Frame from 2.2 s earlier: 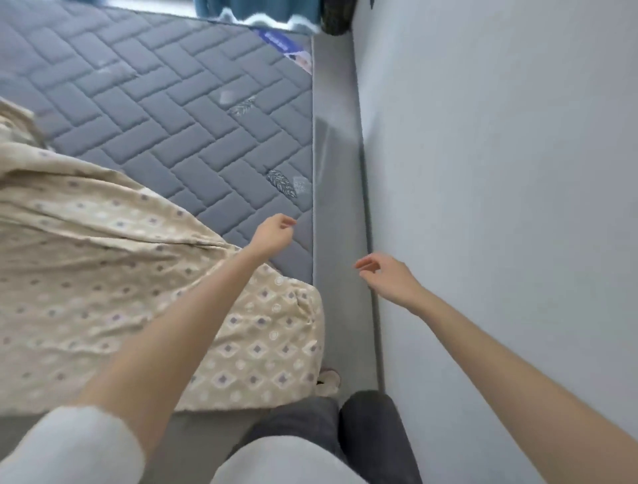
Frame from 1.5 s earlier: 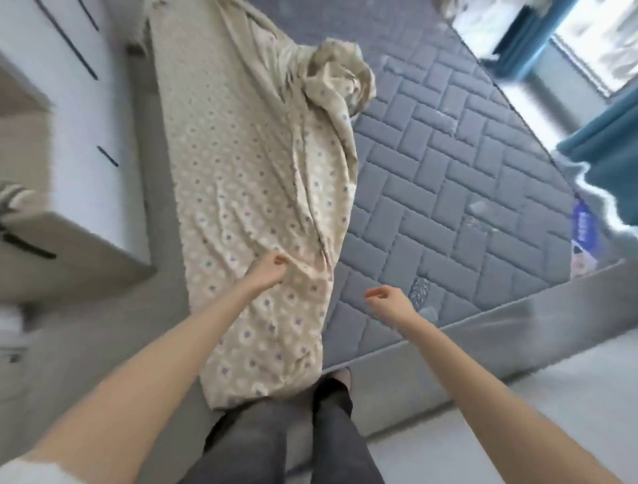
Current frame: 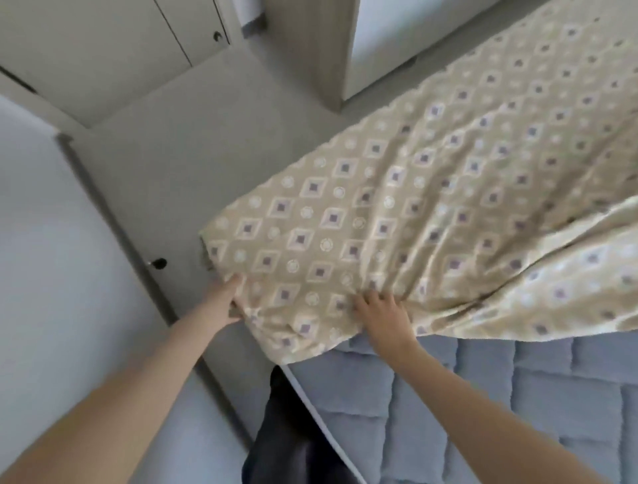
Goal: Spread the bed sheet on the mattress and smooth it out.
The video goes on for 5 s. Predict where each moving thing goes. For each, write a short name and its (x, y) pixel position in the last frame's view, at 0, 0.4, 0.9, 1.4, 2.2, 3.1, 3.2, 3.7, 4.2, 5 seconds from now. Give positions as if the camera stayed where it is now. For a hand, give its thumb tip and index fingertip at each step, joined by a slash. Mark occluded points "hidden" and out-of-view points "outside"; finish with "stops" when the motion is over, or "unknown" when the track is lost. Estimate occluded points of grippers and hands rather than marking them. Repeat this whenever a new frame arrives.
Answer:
beige diamond-patterned bed sheet: (478, 200) (480, 193) (462, 209) (493, 197) (577, 168) outside outside outside outside outside
left hand: (244, 276)/(236, 283) (235, 291)/(230, 297) (225, 294)/(211, 276) (258, 284)/(269, 262) (501, 276)/(498, 255) outside outside outside outside outside
right hand: (372, 321)/(362, 296) (359, 332)/(349, 306) (357, 361)/(328, 331) (336, 337)/(330, 333) (600, 338)/(594, 328) outside outside outside outside outside

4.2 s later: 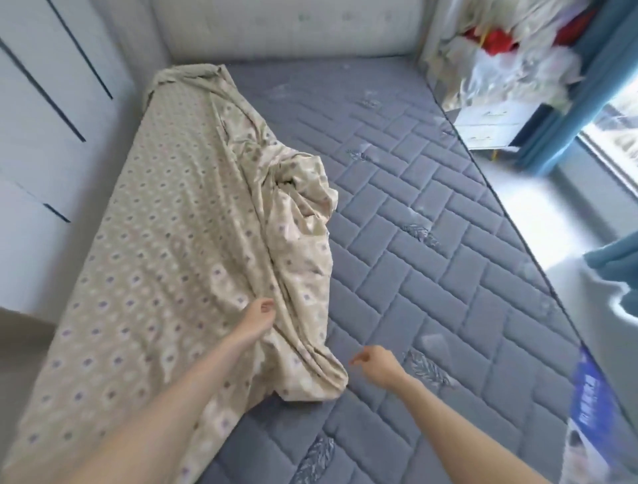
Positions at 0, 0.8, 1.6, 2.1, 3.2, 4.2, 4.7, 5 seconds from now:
beige diamond-patterned bed sheet: (204, 239) (224, 224) (216, 221) (416, 304) (518, 286) outside outside outside
left hand: (271, 307)/(273, 300) (269, 257)/(273, 252) (283, 249)/(284, 239) (446, 295)/(405, 238) (572, 241)/(489, 260) outside outside outside
right hand: (360, 362)/(354, 368) (325, 235)/(320, 238) (371, 219)/(376, 221) (544, 181)/(552, 186) (634, 99)/outside outside outside outside

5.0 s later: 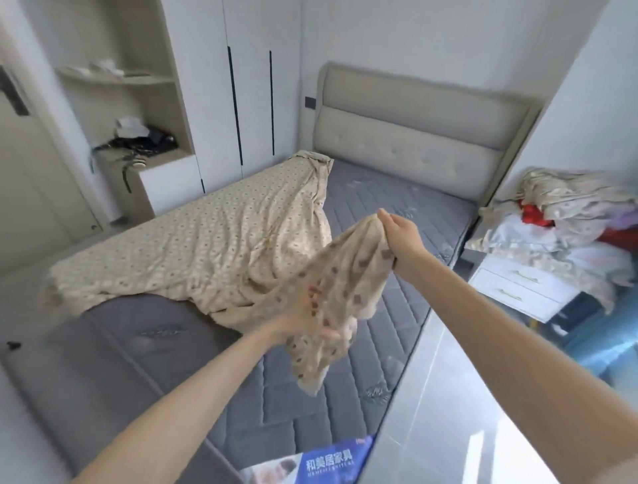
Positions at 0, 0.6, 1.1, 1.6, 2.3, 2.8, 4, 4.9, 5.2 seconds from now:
beige diamond-patterned bed sheet: (244, 245) (333, 259) (437, 320) (566, 453) (586, 444) (569, 403) (466, 406) (366, 408) (336, 402)
left hand: (347, 339)/(334, 293) (330, 354)/(337, 351) outside/(384, 431) outside outside outside outside outside outside
right hand: (379, 212)/(367, 231) (410, 249)/(405, 265) (463, 289)/(439, 296) outside/(549, 480) outside outside outside outside outside

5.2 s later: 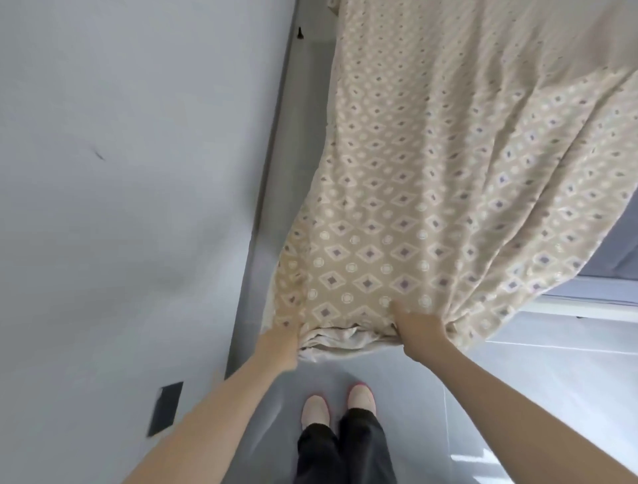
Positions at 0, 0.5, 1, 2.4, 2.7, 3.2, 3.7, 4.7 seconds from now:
beige diamond-patterned bed sheet: (454, 145) (424, 187) (466, 151) (438, 106) (438, 106) (438, 106) (438, 106) (435, 100)
left hand: (285, 350)/(288, 335) (309, 382)/(308, 354) (336, 306)/(342, 302) outside outside outside outside/(624, 146) (576, 75)/(572, 70)
right hand: (415, 331)/(398, 299) (408, 340)/(400, 318) (424, 322)/(416, 311) outside outside outside outside (585, 98)/(590, 92)

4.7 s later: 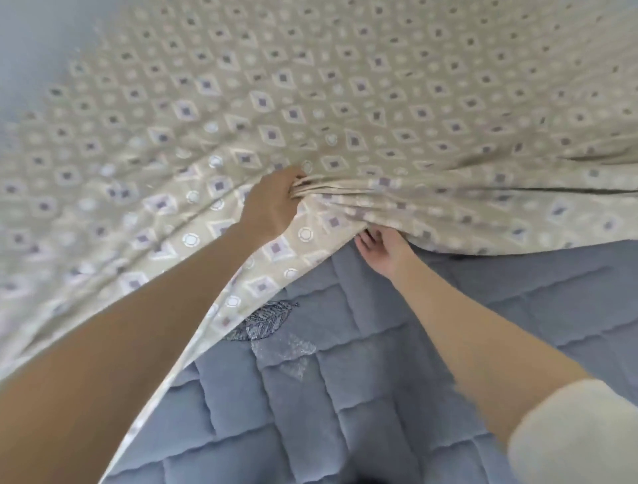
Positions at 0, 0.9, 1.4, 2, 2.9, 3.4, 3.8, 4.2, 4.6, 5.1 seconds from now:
beige diamond-patterned bed sheet: (289, 125) (305, 115) (334, 175) (381, 282) (361, 218) (360, 211) (367, 230) (387, 324) outside outside
left hand: (300, 191)/(308, 176) (304, 359)/(321, 314) outside unknown
right hand: (363, 227)/(370, 220) (430, 385)/(433, 402) outside unknown

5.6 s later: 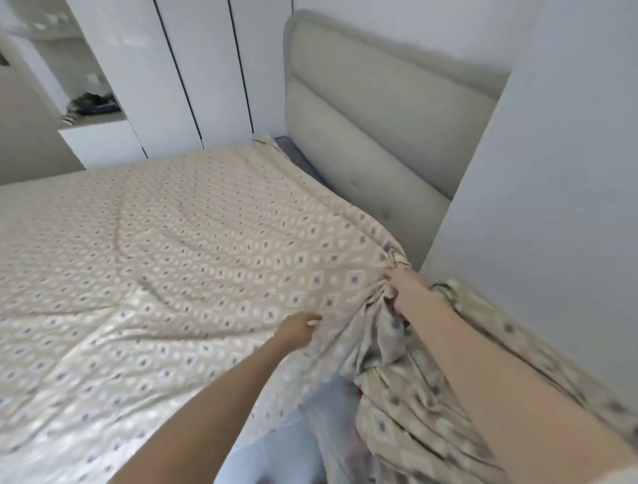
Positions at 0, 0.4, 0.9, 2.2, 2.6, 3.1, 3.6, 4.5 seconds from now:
beige diamond-patterned bed sheet: (179, 279) (201, 282) (205, 268) (235, 264) (235, 264) (235, 264) (291, 219) (312, 223)
left hand: (313, 323)/(320, 311) (339, 345)/(351, 327) (332, 330)/(333, 326) (266, 255)/(269, 257) (302, 242)/(306, 244) (349, 251)/(356, 253) (330, 265)/(333, 268) (352, 192)/(355, 189)
right hand: (381, 273)/(388, 274) (424, 291)/(428, 290) (421, 294)/(422, 296) (337, 287)/(333, 295) (357, 282)/(357, 291) (341, 286)/(342, 291) (327, 279)/(328, 285) (404, 228)/(410, 225)

